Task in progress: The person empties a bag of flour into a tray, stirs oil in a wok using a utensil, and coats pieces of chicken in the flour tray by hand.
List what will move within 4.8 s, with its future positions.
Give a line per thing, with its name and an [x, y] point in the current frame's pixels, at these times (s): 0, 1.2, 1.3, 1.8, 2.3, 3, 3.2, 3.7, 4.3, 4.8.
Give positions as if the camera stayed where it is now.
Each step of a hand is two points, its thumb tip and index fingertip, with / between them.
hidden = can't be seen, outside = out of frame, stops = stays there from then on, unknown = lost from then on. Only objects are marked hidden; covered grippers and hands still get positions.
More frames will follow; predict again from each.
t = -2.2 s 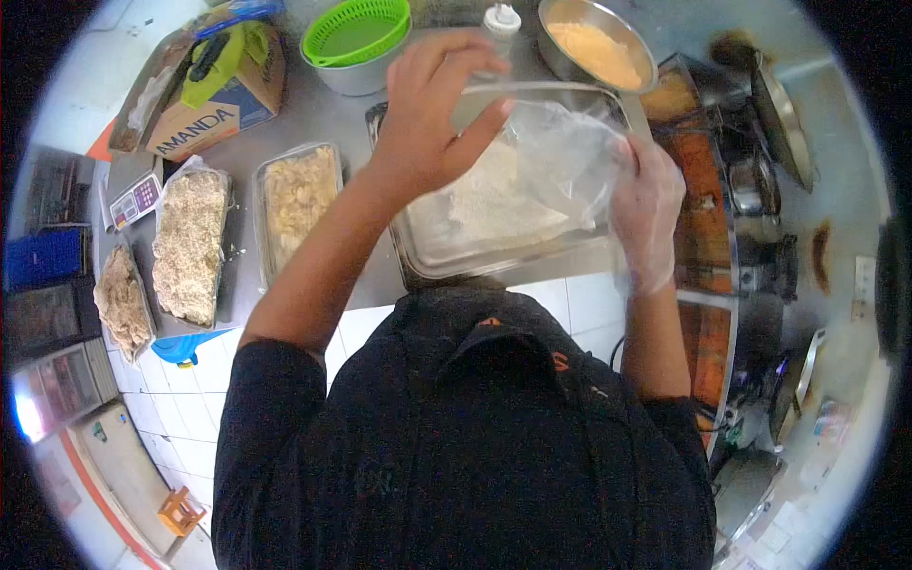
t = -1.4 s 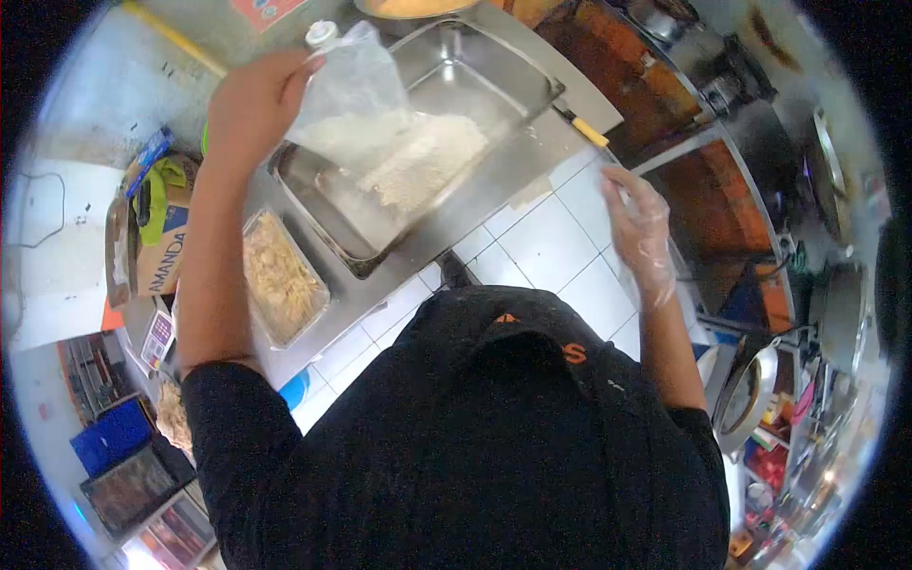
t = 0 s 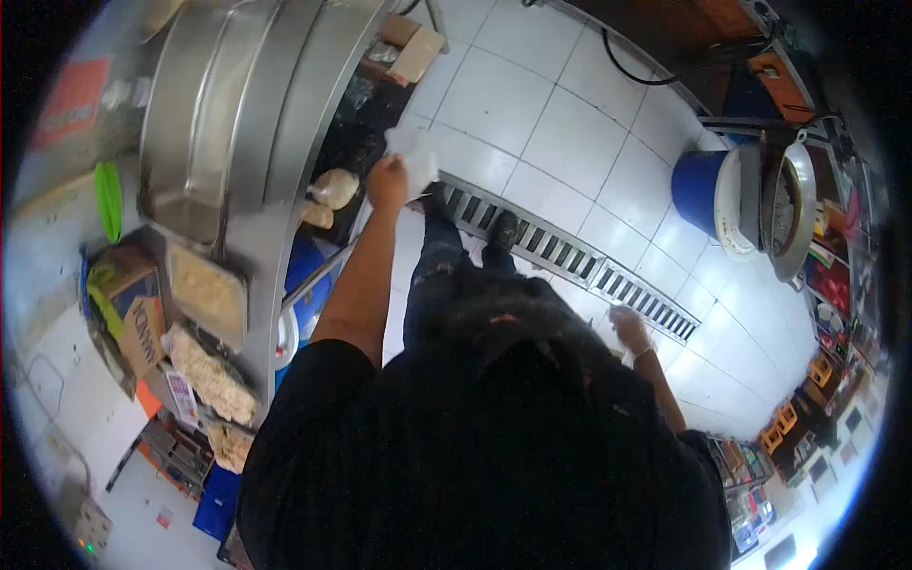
clear plastic flour bag: [413, 157] [367, 88] [367, 88] [367, 88] [367, 88] [367, 88] hidden hidden hidden hidden
left hand: [398, 156]/[397, 162] [379, 268]/[369, 268] [349, 280]/[340, 278] [387, 253]/[380, 260] [496, 67]/[491, 57] unknown
right hand: [612, 318]/[607, 313] [600, 325]/[597, 320] [613, 323]/[611, 319] [653, 279]/[650, 270] [667, 266]/[664, 261] [709, 217]/[705, 218] [733, 204]/[729, 204] [713, 209]/[711, 205] [702, 210]/[699, 206] [711, 211]/[707, 208]

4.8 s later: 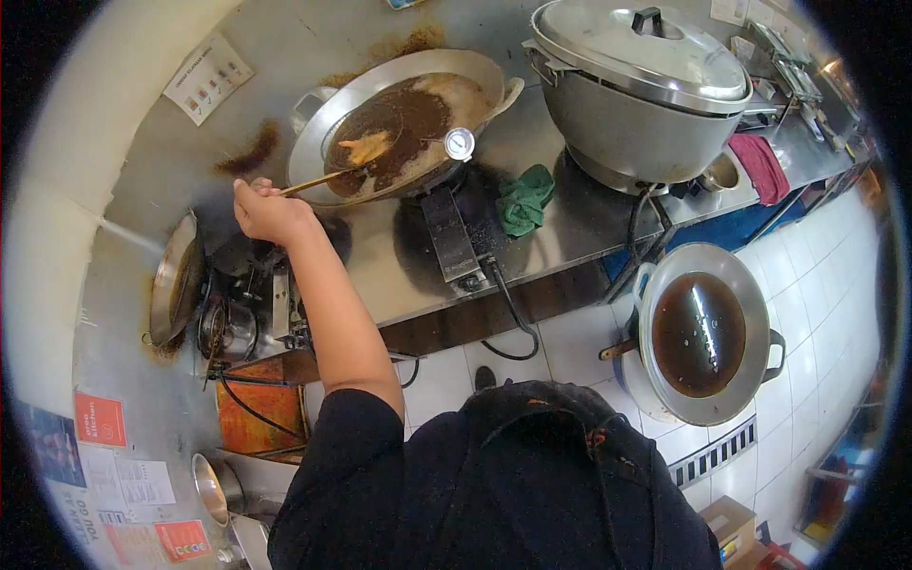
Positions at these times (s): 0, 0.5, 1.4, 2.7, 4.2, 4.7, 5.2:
wooden-handled frying skimmer: [335, 174] [360, 194] hidden hidden hidden hidden hidden
left hand: [237, 185]/[257, 190] [291, 206]/[315, 208] [441, 559]/[437, 558] outside outside outside outside
right hand: [625, 447]/[622, 445] [625, 456]/[621, 455] [492, 357]/[492, 357] outside outside outside outside

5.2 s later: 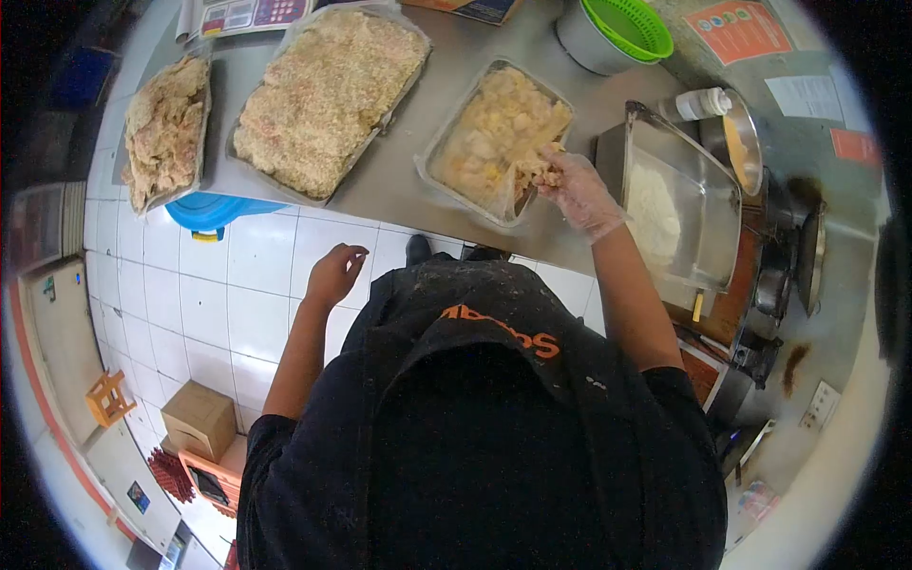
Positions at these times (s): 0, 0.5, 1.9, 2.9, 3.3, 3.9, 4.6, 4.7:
handful of raw chicken pieces: [546, 171] [612, 175] [680, 216] [654, 203] stops
handful of raw chicken pieces: hidden hidden hidden hidden hidden [515, 199] [567, 159] [596, 160]
left hand: [361, 261]/[364, 252] [361, 278]/[366, 251] [373, 341]/[372, 327] [403, 357]/[398, 343] [362, 362]/[358, 351] [321, 367]/[320, 358] [317, 336]/[314, 328] [318, 333]/[317, 327]
right hand: [550, 149]/[543, 157] [640, 163]/[623, 167] [701, 225]/[692, 213] [702, 208]/[701, 195] [533, 204]/[540, 196] [511, 183]/[518, 180] [577, 156]/[574, 149] [608, 157]/[601, 146]

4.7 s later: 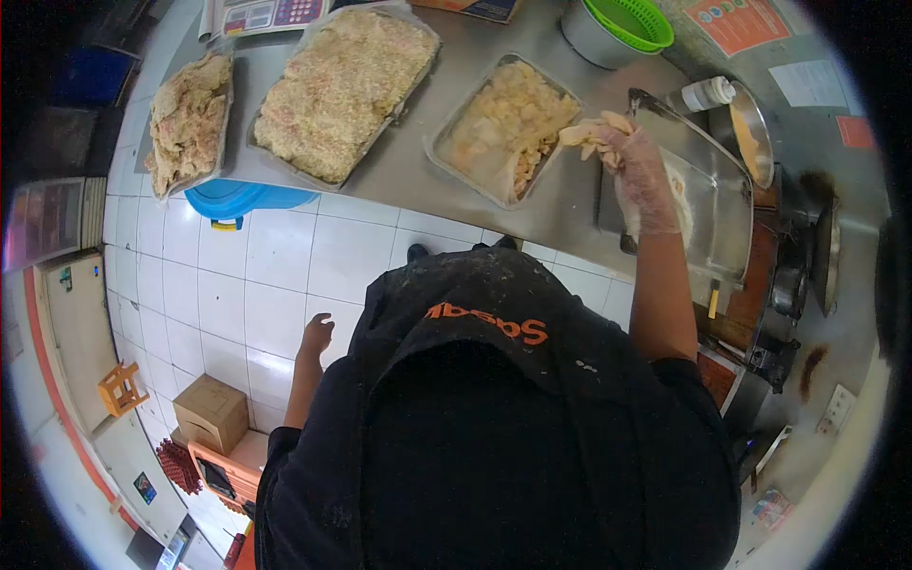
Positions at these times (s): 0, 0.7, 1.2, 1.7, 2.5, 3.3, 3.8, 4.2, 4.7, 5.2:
handful of raw chicken pieces: [596, 137] [705, 210] [690, 216] [698, 220] [703, 226] [706, 225] [677, 206] stops
left hand: [331, 322]/[330, 316] [380, 306]/[376, 295] [392, 308]/[390, 296] [379, 315]/[374, 304] [377, 316]/[378, 301] [384, 313]/[383, 300] [381, 314]/[382, 301] [388, 321]/[387, 309] [379, 353]/[375, 345] [378, 363]/[373, 354]
right hand: [606, 132]/[601, 124] [721, 207]/[712, 192] [701, 221]/[698, 212] [711, 217]/[706, 207] [713, 224]/[705, 215] [714, 214]/[708, 219] [712, 219]/[706, 219] [709, 182]/[703, 179] [524, 166]/[532, 158] [530, 147]/[533, 146]

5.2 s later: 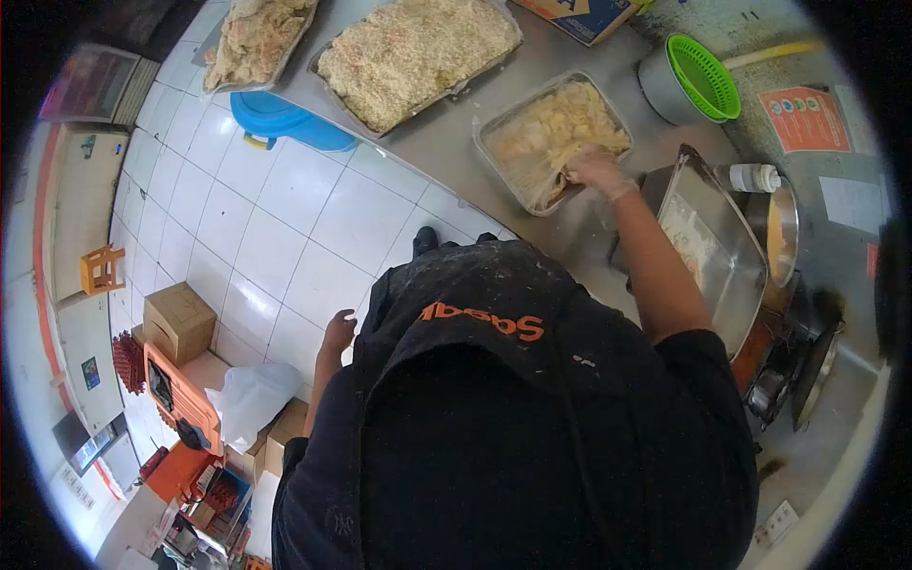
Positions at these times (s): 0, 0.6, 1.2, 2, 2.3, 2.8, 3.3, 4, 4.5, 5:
handful of raw chicken pieces: [567, 175] [600, 158] [735, 263] [732, 302] [729, 294] [683, 256] stops
left hand: [354, 322]/[352, 312] [335, 296]/[335, 287] [358, 272]/[358, 261] [388, 269]/[387, 257] [374, 275]/[374, 264] [366, 281]/[366, 270] [372, 287]/[371, 276] [348, 321]/[346, 314] [362, 266]/[360, 257] [341, 320]/[341, 314]
right hand: [572, 164]/[575, 165] [606, 143]/[595, 140] [723, 252]/[716, 246] [722, 286]/[714, 282] [715, 290]/[713, 279] [712, 294]/[710, 285] [729, 237]/[730, 230] [691, 196]/[691, 200] [581, 196]/[588, 193] [591, 165]/[596, 169]

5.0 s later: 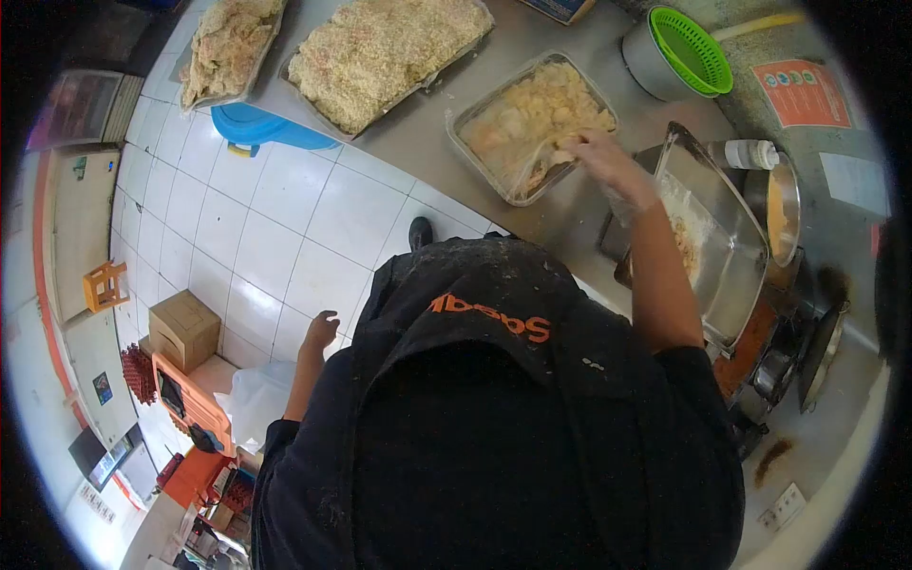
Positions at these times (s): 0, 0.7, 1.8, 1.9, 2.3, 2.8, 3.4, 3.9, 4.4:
handful of raw chicken pieces: hidden hidden hidden hidden hidden hidden [555, 158] [535, 124] [531, 127]
left hand: [336, 319]/[335, 313] [346, 276]/[345, 266] [341, 322]/[339, 317] [343, 319]/[341, 313] [340, 311]/[338, 304] [347, 307]/[347, 299] [341, 316]/[340, 310] [340, 294]/[335, 285] [345, 316]/[342, 309]
right hand: [571, 150]/[578, 153] [700, 249]/[712, 243] [495, 159]/[489, 147] [495, 160]/[488, 149] [485, 161]/[480, 150] [495, 165]/[495, 152] [551, 141]/[548, 146] [534, 114]/[537, 103] [532, 106]/[535, 100]

